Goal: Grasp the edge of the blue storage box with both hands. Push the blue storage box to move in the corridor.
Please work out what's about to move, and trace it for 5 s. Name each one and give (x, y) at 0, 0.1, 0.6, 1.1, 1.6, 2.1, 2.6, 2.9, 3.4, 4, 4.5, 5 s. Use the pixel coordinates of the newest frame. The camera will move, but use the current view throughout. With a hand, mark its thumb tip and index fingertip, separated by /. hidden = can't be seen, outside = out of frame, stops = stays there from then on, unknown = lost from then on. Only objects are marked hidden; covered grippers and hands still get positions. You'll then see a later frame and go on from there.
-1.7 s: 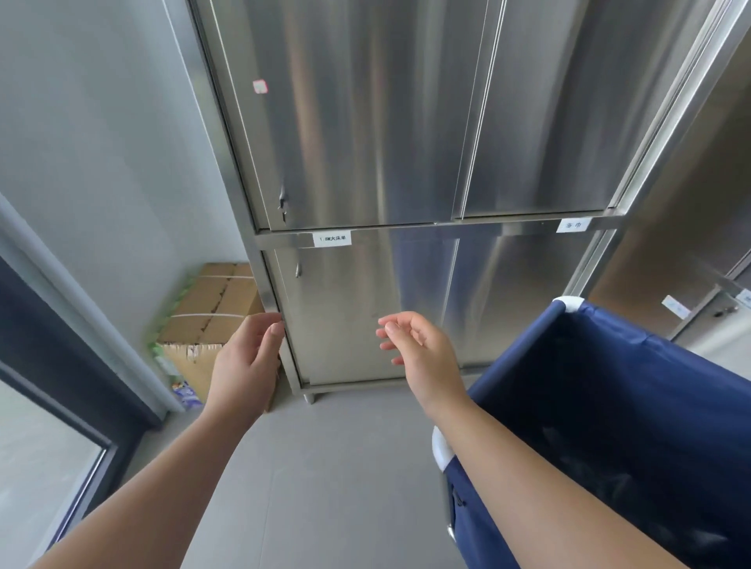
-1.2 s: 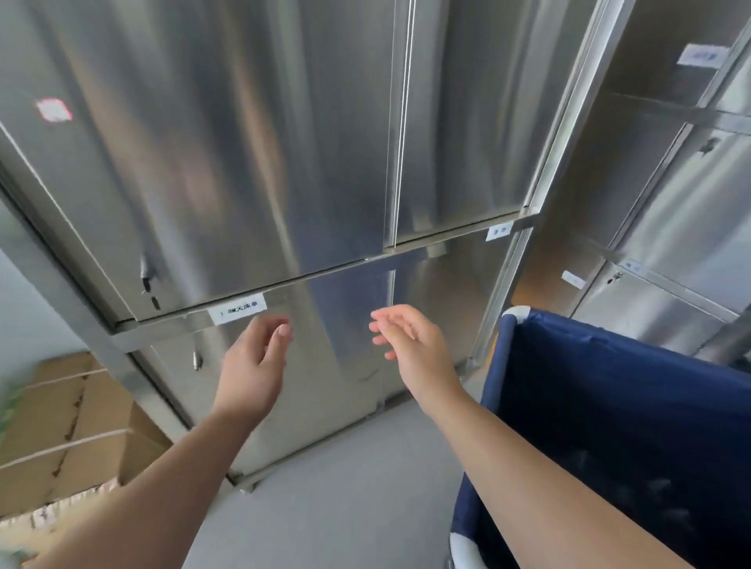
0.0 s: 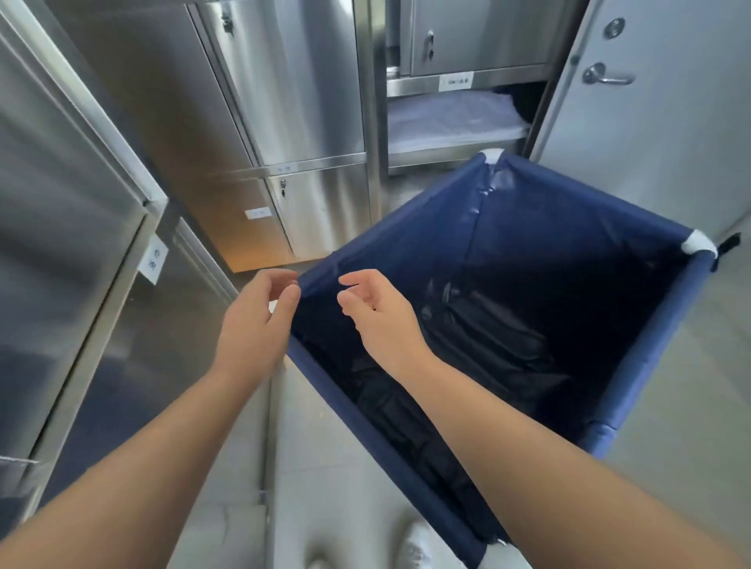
blue fabric storage cart: (493, 334) (493, 334) (493, 334) (493, 334) (450, 324) (454, 320) (452, 311) (453, 311) (471, 318) (482, 316) (451, 313) (453, 324)
left hand: (291, 287)/(298, 279) (314, 278)/(320, 269) (357, 342)/(363, 321) (356, 409)/(364, 376) (352, 412)/(357, 396) (364, 414)/(362, 401) (370, 418)/(372, 405) (361, 416)/(385, 411) (372, 430)/(386, 413) (381, 443)/(369, 435) (418, 468)/(406, 466) (485, 516)/(472, 494)
right hand: (343, 294)/(340, 282) (360, 289)/(359, 277) (383, 332)/(392, 318) (393, 422)/(414, 397) (375, 457)/(404, 420) (425, 482)/(416, 469) (447, 482)/(436, 468) (468, 487)/(455, 473) (509, 514)/(491, 497) (496, 496)/(493, 460) (462, 482)/(457, 457) (559, 526)/(556, 498)

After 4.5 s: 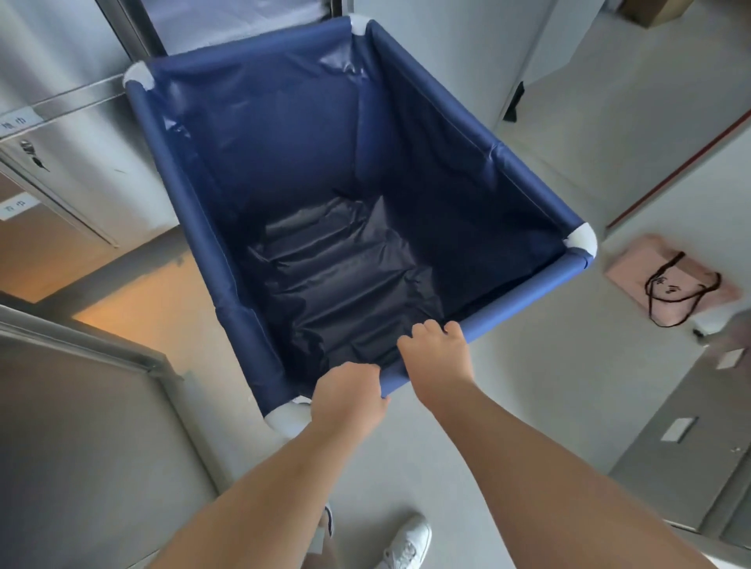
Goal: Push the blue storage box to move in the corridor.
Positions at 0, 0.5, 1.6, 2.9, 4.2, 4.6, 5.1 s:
blue fabric storage cart: (340, 223) (348, 236) (363, 263) (414, 268) (478, 196) (488, 178) (496, 174)
left hand: (381, 386)/(369, 391) (462, 388)/(440, 377) (306, 341)/(292, 348) (297, 344)/(307, 335) (362, 237)/(380, 213) (432, 253)/(418, 266) (449, 307)/(441, 295)
right hand: (426, 373)/(412, 354) (516, 359)/(503, 339) (400, 421)/(390, 404) (509, 453)/(493, 438) (395, 251)/(396, 266) (568, 290)/(562, 297) (575, 297)/(563, 295)

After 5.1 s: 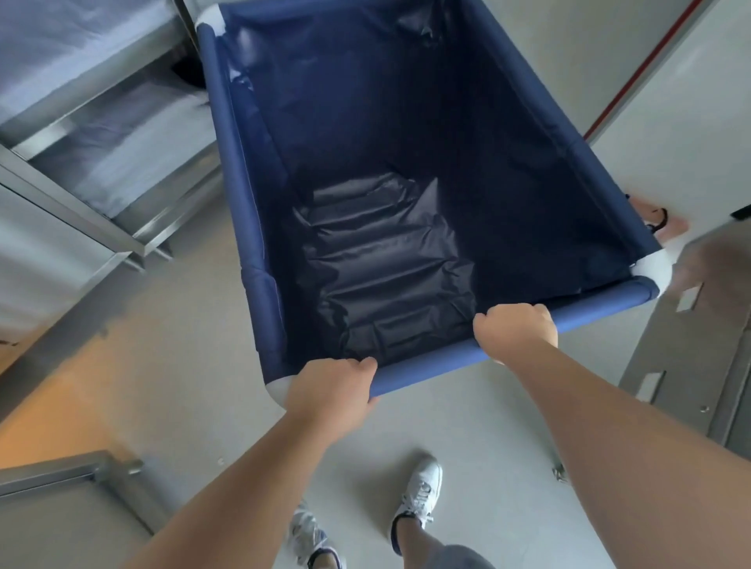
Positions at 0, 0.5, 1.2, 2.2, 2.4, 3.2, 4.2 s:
blue fabric storage cart: (399, 194) (419, 169) (440, 99) (472, 14) (483, 2) outside outside
left hand: (370, 386)/(355, 379) (356, 327)/(322, 312) (353, 234)/(329, 223) (381, 103)/(371, 112) (396, 89)/(386, 97) (424, 18)/(411, 31) outside
right hand: (509, 338)/(496, 336) (426, 305)/(446, 313) (419, 238)/(441, 240) (455, 135)/(477, 148) (464, 113)/(482, 127) (480, 41)/(494, 63) outside

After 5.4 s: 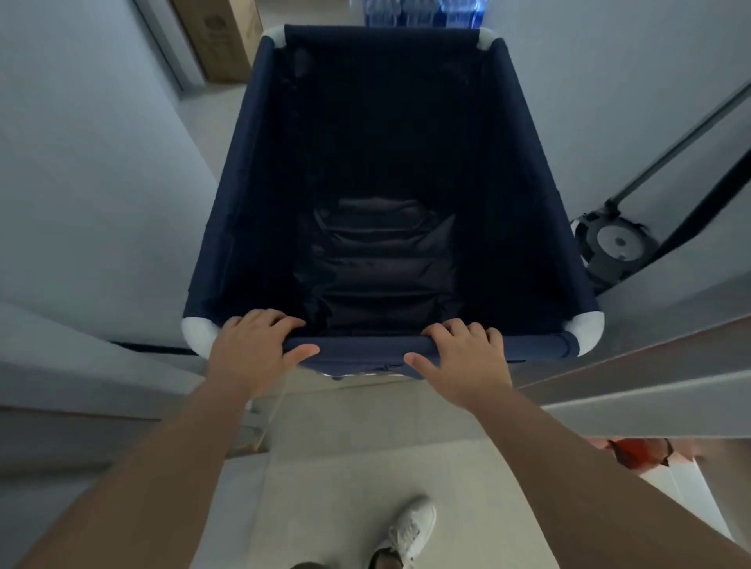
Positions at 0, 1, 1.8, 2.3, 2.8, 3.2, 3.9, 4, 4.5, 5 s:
blue fabric storage cart: (387, 199) (409, 59) outside outside outside outside outside outside outside outside
left hand: (313, 342)/(298, 324) (337, 152)/(326, 156) (379, 61)/(362, 79) (402, 13)/(386, 37) outside/(403, 12) outside/(415, 9) outside outside outside outside
right hand: (410, 351)/(427, 335) (399, 162)/(416, 172) (429, 70)/(442, 87) (445, 30)/(457, 48) (464, 9)/(474, 25) outside/(485, 13) outside outside outside outside

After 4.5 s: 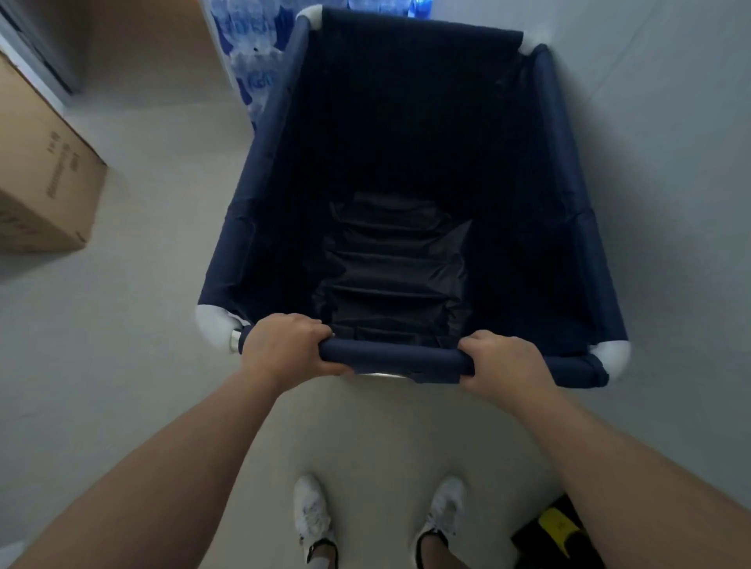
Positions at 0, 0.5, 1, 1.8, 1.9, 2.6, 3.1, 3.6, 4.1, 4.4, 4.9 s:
blue fabric storage cart: (413, 199) (470, 194) (474, 182) (487, 176) (494, 177) (516, 164) (510, 164) (508, 167) (496, 172) stops
left hand: (351, 365)/(326, 342) (458, 357)/(417, 351) (458, 312)/(424, 300) (506, 334)/(457, 329) (519, 334)/(467, 324) (527, 304)/(476, 284) (523, 302)/(471, 293) (527, 308)/(477, 306) stops
right hand: (458, 370)/(461, 357) (548, 340)/(548, 331) (524, 340)/(527, 323) (578, 319)/(572, 322) (586, 318)/(581, 319) (572, 292)/(552, 271) (570, 293)/(552, 271) (568, 295)/(555, 278) (553, 286)/(550, 278) (549, 285)/(548, 278) (546, 285)/(548, 278)

